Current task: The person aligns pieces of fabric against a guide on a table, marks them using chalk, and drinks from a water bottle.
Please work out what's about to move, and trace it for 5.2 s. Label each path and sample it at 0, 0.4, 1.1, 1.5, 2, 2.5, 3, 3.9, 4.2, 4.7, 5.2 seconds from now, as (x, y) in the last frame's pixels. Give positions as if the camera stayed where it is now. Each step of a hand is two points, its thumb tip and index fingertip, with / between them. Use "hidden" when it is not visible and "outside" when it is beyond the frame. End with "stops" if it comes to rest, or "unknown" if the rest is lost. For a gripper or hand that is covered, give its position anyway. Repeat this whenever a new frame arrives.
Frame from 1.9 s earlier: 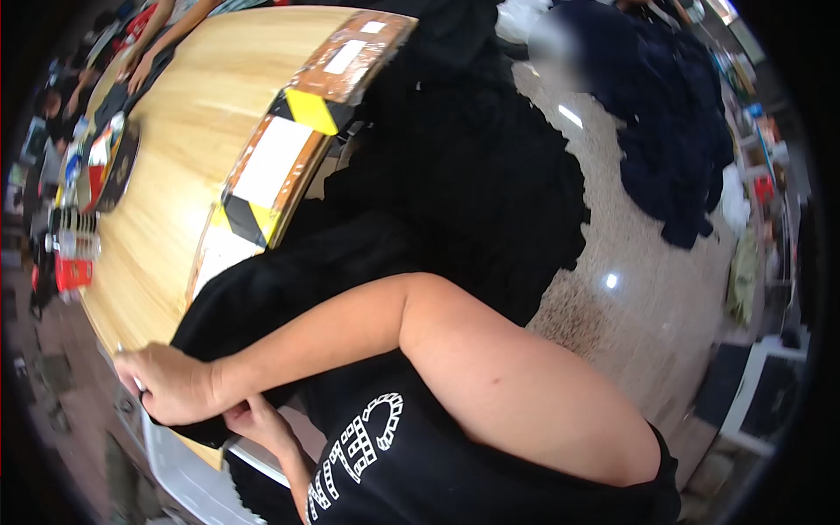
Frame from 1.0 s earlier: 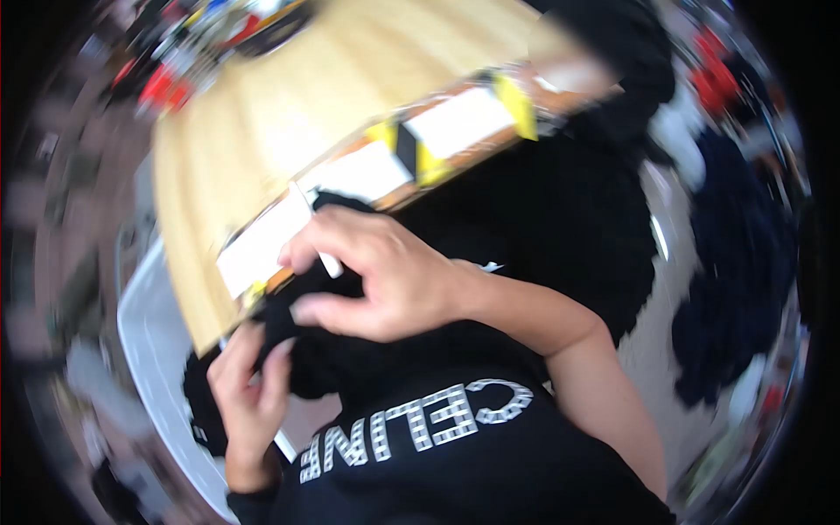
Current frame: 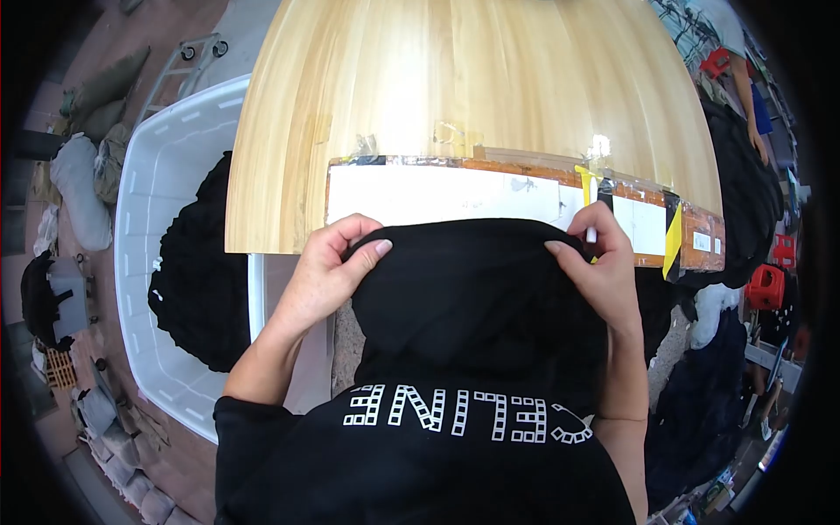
white chalk pen: (592, 220) (573, 217) (579, 180) (578, 176) (557, 163) (547, 172) (520, 172) (615, 177) (694, 135) hidden (556, 145)
black fabric piece: (472, 295) (475, 285) (467, 265) (478, 267) (497, 294) (498, 302) (502, 304) (525, 291) (588, 324) hidden (575, 141)
left hand: (389, 248)/(393, 245) (381, 233)/(382, 230) (380, 198)/(370, 199) (372, 201)/(370, 191) (505, 246)/(527, 220) (501, 250)/(529, 219) (507, 254)/(529, 220) (530, 156)/(539, 141) (595, 152)/(609, 141) unknown
right hand: (557, 249)/(576, 234) (562, 246)/(570, 230) (556, 189)/(566, 190) (554, 189)/(563, 190) (538, 186)/(539, 174) (539, 171)/(530, 157) (515, 180)/(520, 175) (608, 162)/(615, 146) (686, 132)/(679, 116) unknown

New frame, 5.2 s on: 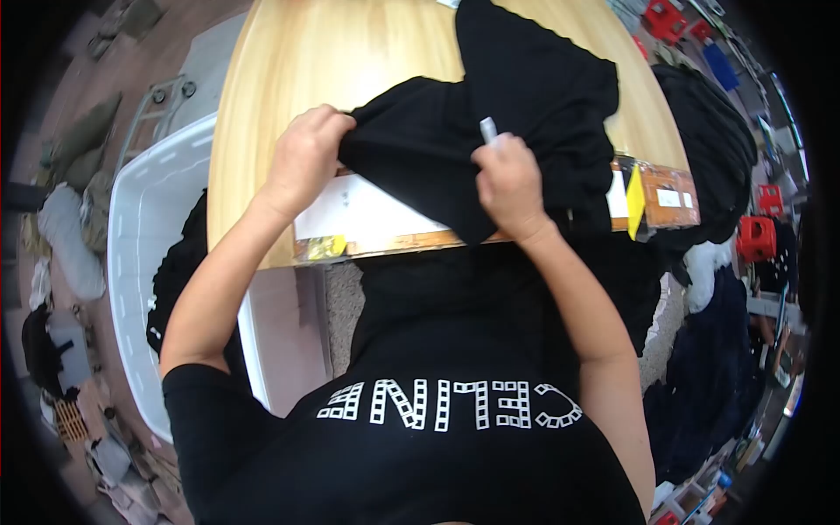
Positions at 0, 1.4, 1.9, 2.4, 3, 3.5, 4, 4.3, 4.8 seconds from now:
white chalk pen: (490, 134) hidden hidden hidden (504, 166) (501, 169) (491, 176) (492, 173) (468, 186)
black fabric piece: (505, 125) hidden hidden hidden (416, 107) (413, 112) (433, 120) (437, 117) (424, 123)

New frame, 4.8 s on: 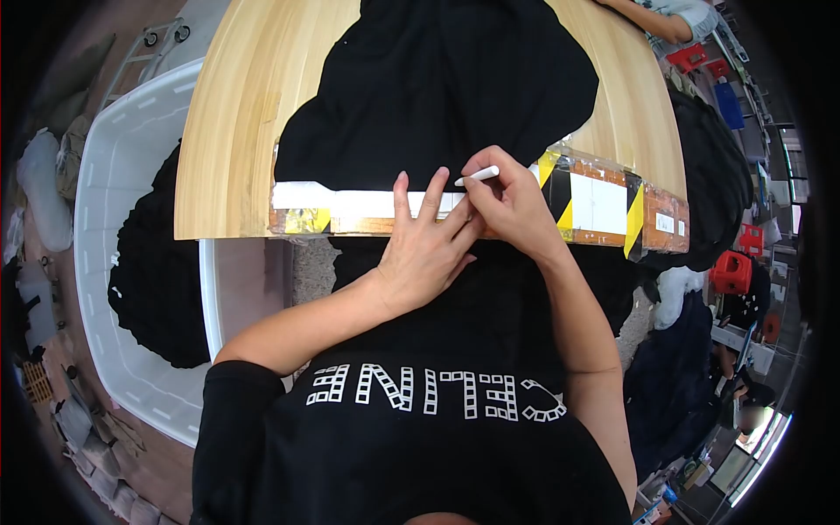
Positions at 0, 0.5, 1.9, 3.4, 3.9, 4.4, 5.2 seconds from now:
white chalk pen: (479, 176) (406, 165) hidden (615, 219) (558, 275) (565, 165) (541, 153)
black fabric piece: hidden hidden (482, 266) (475, 299) (455, 335) (432, 257) (417, 236)
left hand: (467, 256)/(481, 216) (463, 252)/(472, 221) (338, 219)/(350, 217) (260, 230)/(259, 194) (334, 342)/(331, 337) (335, 235)/(331, 236) (324, 173)/(321, 175)
right hand: (466, 181)/(469, 175) (399, 174)/(402, 168) (658, 255)/(663, 213) (599, 229)/(622, 218) (521, 298)/(525, 288) (531, 187)/(543, 174) (512, 168)/(517, 159)

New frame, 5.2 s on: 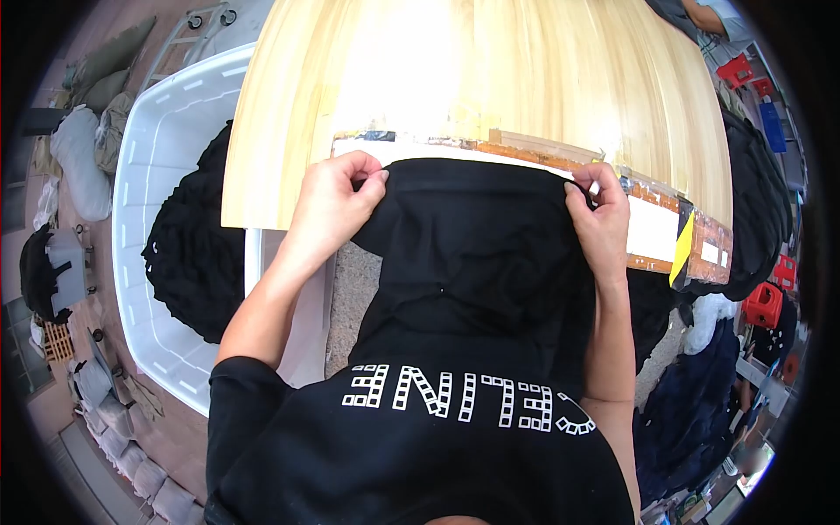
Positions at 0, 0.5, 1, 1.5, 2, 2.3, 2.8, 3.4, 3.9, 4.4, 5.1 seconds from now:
white chalk pen: (601, 176) (597, 162) (579, 176) (543, 159) (470, 158) (605, 138) (734, 107) (726, 106) (567, 188) (561, 198) (555, 188)
black fabric piece: (472, 249) (505, 287) (510, 290) (505, 294) (432, 243) (496, 275) (618, 253) (620, 17) (531, 113) (539, 120) (530, 116)
left hand: (382, 176)/(378, 178) (517, 232)/(540, 208) (515, 237)/(542, 211) (519, 240)/(543, 209) (521, 236)/(538, 214) (540, 196)/(559, 175) (627, 165)/(629, 160) outside (375, 168)/(383, 167) (407, 203)/(427, 191) (521, 262)/(543, 226)
right hand: (572, 188)/(577, 179) (562, 189)/(571, 173) (579, 174)/(586, 147) (531, 166)/(534, 161) (469, 162)/(472, 157) (584, 136)/(573, 120) (738, 134)/(738, 114) (711, 136)/(709, 112) (558, 200)/(562, 203) (558, 211)/(559, 210) (545, 191)/(541, 176)

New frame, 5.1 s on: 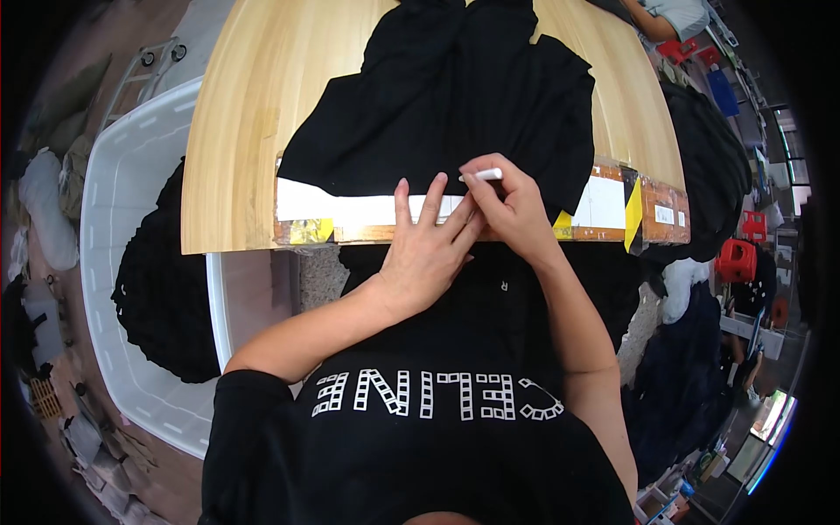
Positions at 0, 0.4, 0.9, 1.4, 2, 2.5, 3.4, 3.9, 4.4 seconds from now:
white chalk pen: (483, 175) (467, 167) (399, 158) (401, 262) (568, 295) (594, 278) (587, 307) (584, 322) (498, 356)
black fabric piece: (453, 112) (447, 107) (437, 100) (150, 193) hidden hidden hidden hidden hidden
black fabric piece: hidden hidden hidden hidden (444, 322) (446, 306) (455, 300) (457, 439) (455, 410)
left hand: (465, 255)/(480, 215) (463, 254)/(479, 217) (459, 240)/(469, 215) (106, 269)/(109, 262) (362, 301)/(366, 284) (328, 274)/(340, 267) (426, 328)/(438, 314) (363, 441)/(380, 402) (235, 497)/(214, 463)
right hand: (473, 178)/(468, 165) (455, 176)/(463, 171) (394, 173)/(410, 173) (417, 280)/(402, 273) (541, 329)/(561, 301) (576, 284)/(595, 263) (559, 255)/(570, 219) (550, 334)/(566, 320) (471, 424)/(459, 389)

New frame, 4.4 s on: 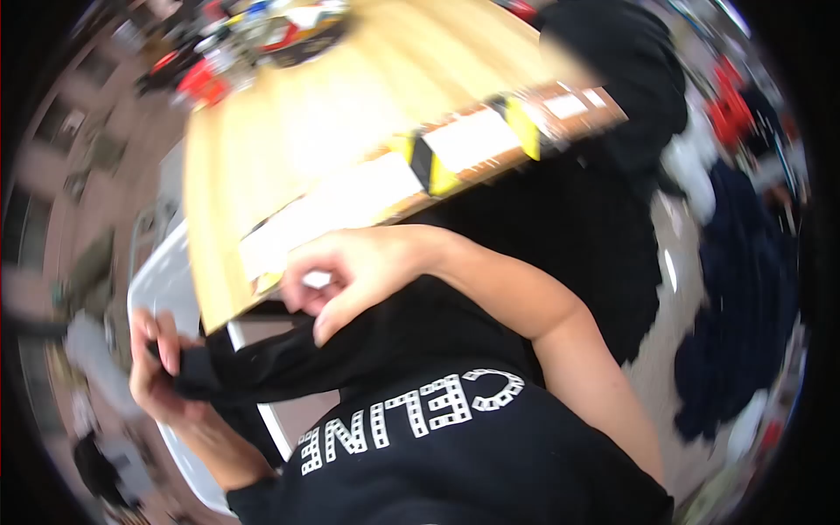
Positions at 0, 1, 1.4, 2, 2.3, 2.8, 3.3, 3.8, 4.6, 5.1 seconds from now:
white chalk pen: (316, 280) (310, 243) (308, 232) (232, 292) (295, 265) (347, 149) (355, 159) (343, 155) (310, 179) (282, 183)
black fabric piece: (335, 348) (286, 320) (270, 309) (206, 323) (218, 309) (310, 258) (320, 253) (352, 256) (355, 270) (302, 263)

